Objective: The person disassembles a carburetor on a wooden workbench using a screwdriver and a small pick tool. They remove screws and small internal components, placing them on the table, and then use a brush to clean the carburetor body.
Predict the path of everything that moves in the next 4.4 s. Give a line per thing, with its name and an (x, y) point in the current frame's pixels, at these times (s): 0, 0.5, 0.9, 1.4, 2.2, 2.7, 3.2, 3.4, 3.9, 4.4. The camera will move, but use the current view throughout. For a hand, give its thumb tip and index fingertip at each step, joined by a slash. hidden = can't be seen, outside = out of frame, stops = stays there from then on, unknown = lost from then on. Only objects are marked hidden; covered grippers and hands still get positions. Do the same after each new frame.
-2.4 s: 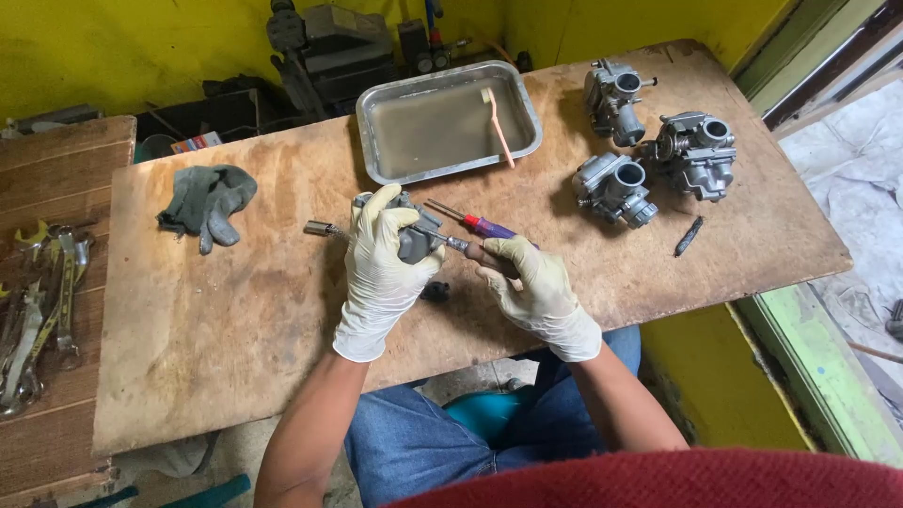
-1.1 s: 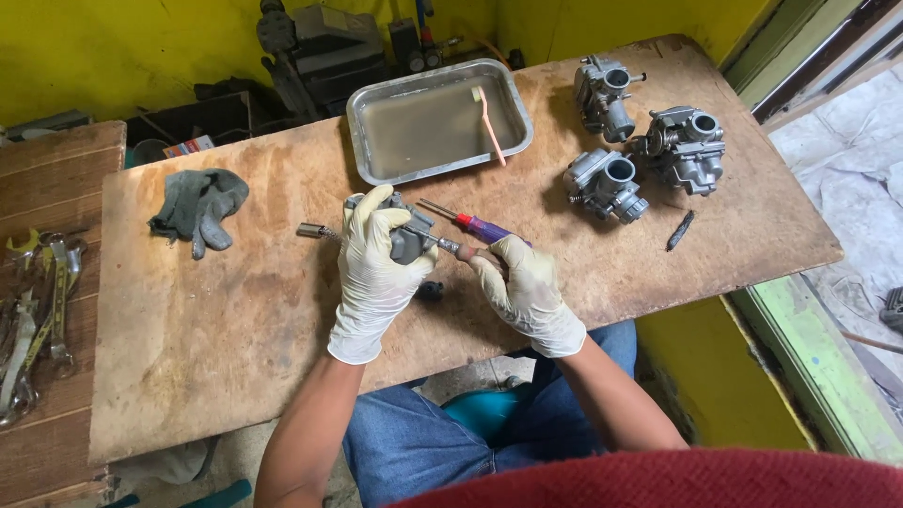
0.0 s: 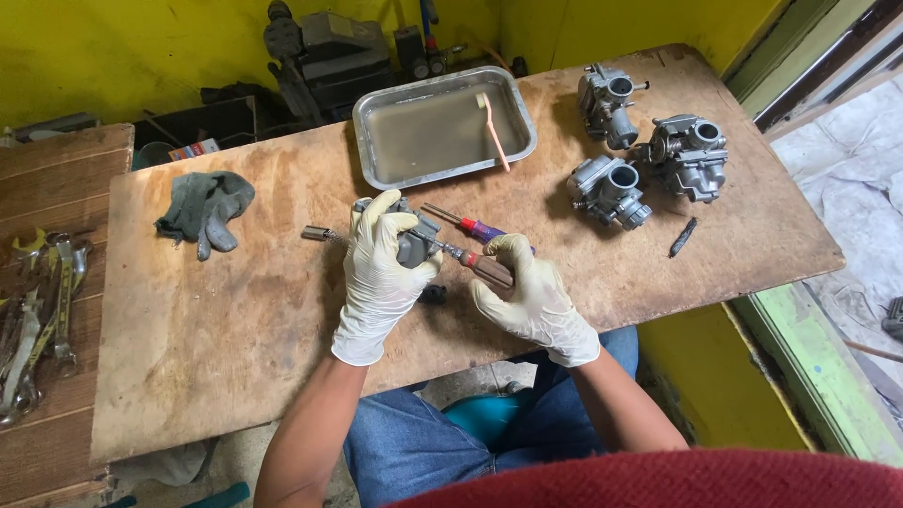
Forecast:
right hand: (477, 287)/(488, 253) (474, 272)/(490, 266) (470, 281)/(486, 257) (470, 279)/(483, 247) (483, 269)/(502, 239) (484, 263)/(502, 235) (475, 275)/(484, 253) (481, 271)/(488, 262) (471, 272)/(478, 253) (473, 251)/(477, 246)

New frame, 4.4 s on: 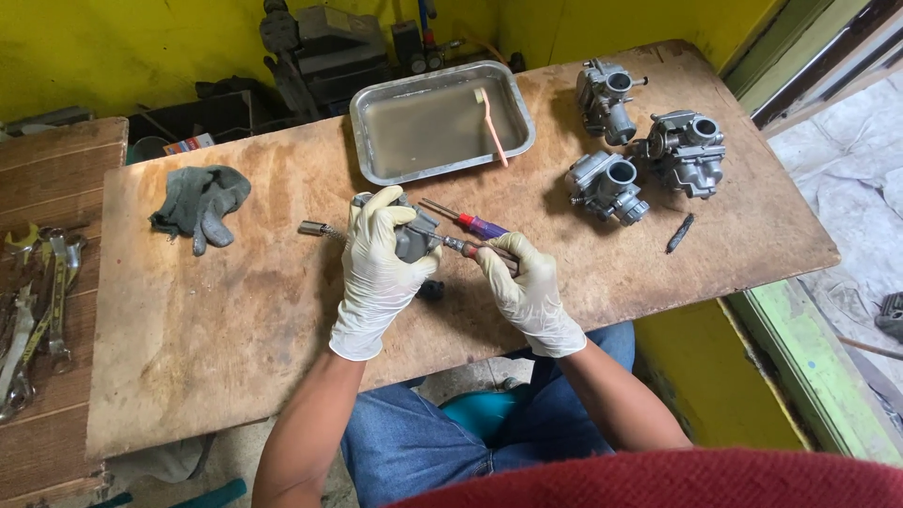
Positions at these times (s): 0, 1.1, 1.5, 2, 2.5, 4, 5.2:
small gray carburetor body: (401, 231) (293, 189) (288, 204) (304, 208) (306, 211) (366, 231) (371, 233)
brown-handled screwdriver: (476, 251) (455, 210) (448, 202) (482, 225) (501, 212) (460, 280) (435, 293)
purple-handled screwdriver: (471, 223) (471, 223) (471, 223) (462, 219) (480, 205) (483, 230) (483, 230)
left hand: (430, 245)/(410, 217) (330, 181)/(267, 167) (305, 186)/(264, 174) (317, 201)/(280, 183) (316, 207)/(283, 189) (404, 253)/(357, 213) (413, 253)/(363, 219)
right hand: (470, 246)/(474, 241) (451, 232)/(452, 221) (442, 223)/(452, 212) (483, 247)/(495, 219) (501, 232)/(510, 215) (456, 289)/(457, 273) (436, 306)/(445, 292)

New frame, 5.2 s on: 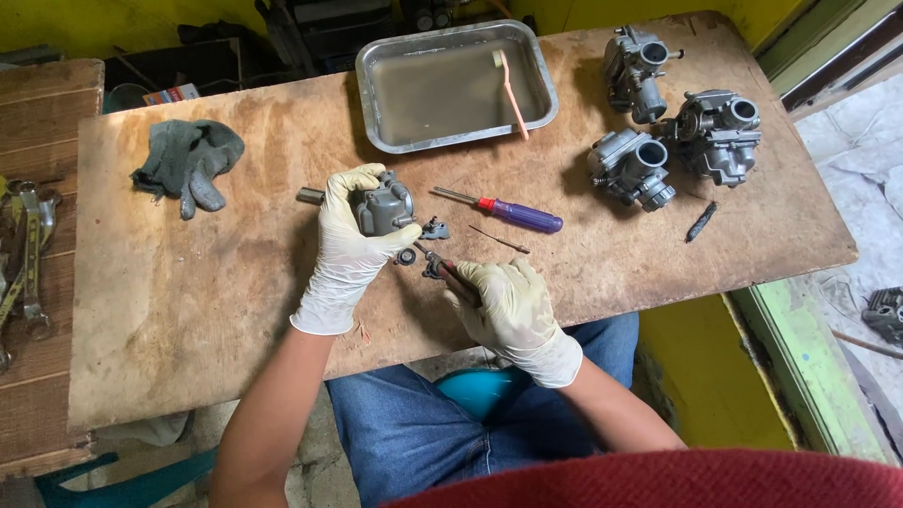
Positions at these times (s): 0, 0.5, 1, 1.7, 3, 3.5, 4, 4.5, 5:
brown-handled screwdriver: (451, 275) (457, 272) (465, 259) (461, 257) (460, 254) (470, 258) (465, 258) (461, 258) (459, 264)
right hand: (452, 289)/(462, 275) (454, 287)/(465, 271) (459, 268)/(467, 250) (467, 275)/(465, 255) (465, 266)/(465, 244) (469, 275)/(474, 254) (469, 273)/(472, 255) (468, 269)/(468, 258) (459, 276)/(469, 261)

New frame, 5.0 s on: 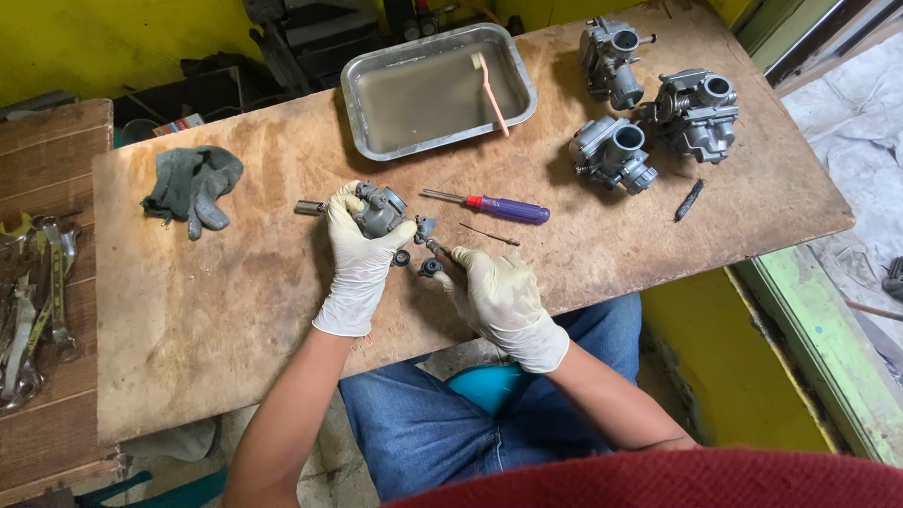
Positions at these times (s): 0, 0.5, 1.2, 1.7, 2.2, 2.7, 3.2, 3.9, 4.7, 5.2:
brown-handled screwdriver: (447, 260) (446, 255) (451, 259) (456, 259) (447, 261) (454, 256) (454, 258) (451, 262) (469, 261) (438, 267)
small black ring: (401, 258) (401, 258) (401, 258) (401, 258) (401, 258) (401, 258) (401, 258) (401, 258) (401, 258) (411, 243)
right hand: (448, 271)/(456, 256) (438, 280)/(442, 237) (442, 277)/(452, 248) (448, 280)/(454, 246) (450, 266)/(463, 268) (448, 276)/(454, 245) (449, 270)/(462, 254) (450, 285)/(454, 256) (463, 273)/(465, 255) (454, 286)/(456, 267)

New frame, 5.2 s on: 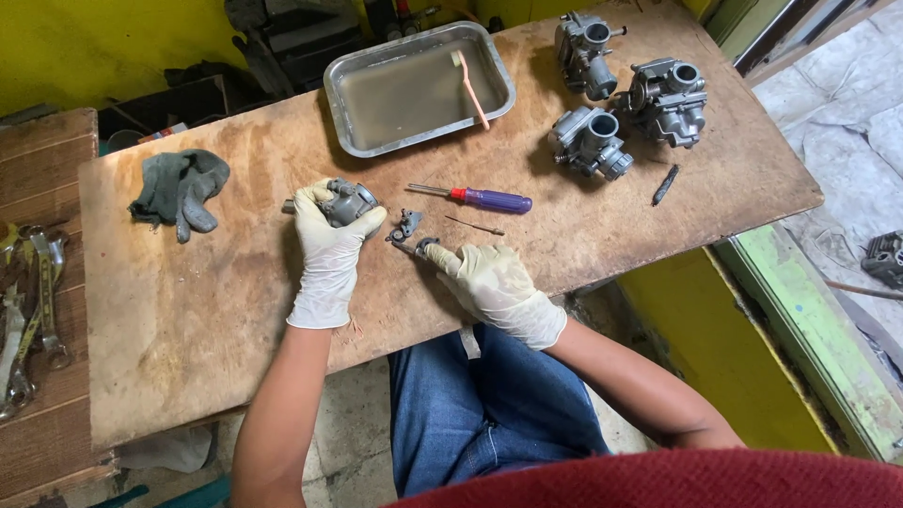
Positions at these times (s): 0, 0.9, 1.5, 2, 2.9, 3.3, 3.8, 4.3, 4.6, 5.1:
small gray carburetor body: (347, 203) (372, 222) (383, 276) (381, 276) stops
brown-handled screwdriver: (425, 257) (494, 261) (474, 303) (454, 319) (442, 318) stops
black carburetor cap: (426, 246) (445, 218) stops
left hand: (388, 205)/(332, 197) (420, 237)/(361, 224) (430, 290)/(369, 279) (411, 283)/(367, 276) (410, 285)/(365, 279) (410, 284)/(366, 280) (409, 285)/(365, 281) (409, 286)/(366, 283) (409, 285)/(364, 280) (413, 288)/(359, 242)
right hand: (440, 274)/(442, 256) (496, 278)/(507, 263) (470, 319)/(480, 307) (456, 328)/(468, 320) (453, 326)/(463, 325) (460, 321)/(465, 333) (455, 323)/(455, 328) (447, 325)/(448, 330) (442, 323)/(442, 316) (446, 320)/(444, 319)

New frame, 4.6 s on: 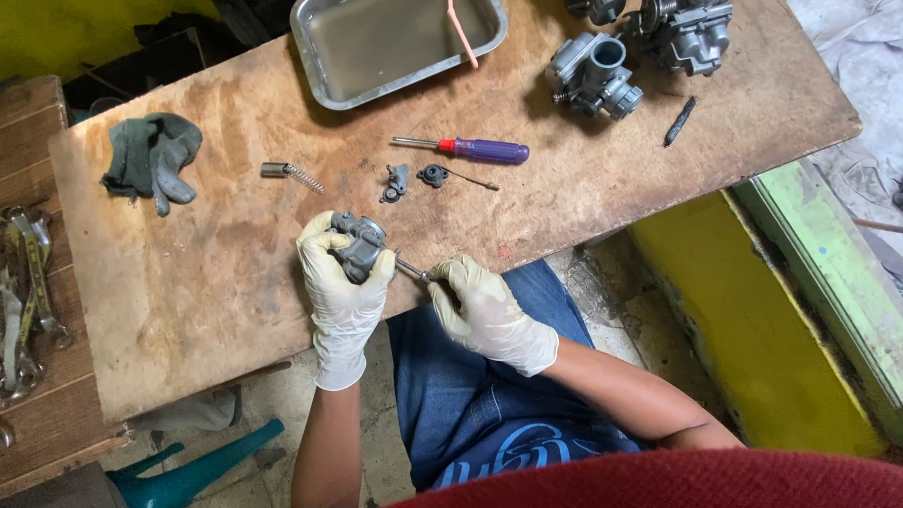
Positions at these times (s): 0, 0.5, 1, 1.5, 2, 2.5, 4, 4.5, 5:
brown-handled screwdriver: (435, 281) (431, 282) (437, 285) (430, 279) (428, 283) (433, 282) (420, 258) stops
left hand: (395, 252)/(346, 249) (399, 254)/(337, 208) (396, 251)/(352, 218) stops
right hand: (435, 289)/(434, 282) (436, 287)/(434, 286) (432, 289)/(433, 283) (439, 291)/(439, 284) (438, 295)/(434, 293) (452, 286)/(447, 288) (438, 269)/(429, 259) (427, 271)/(422, 261) (431, 274)/(426, 263)

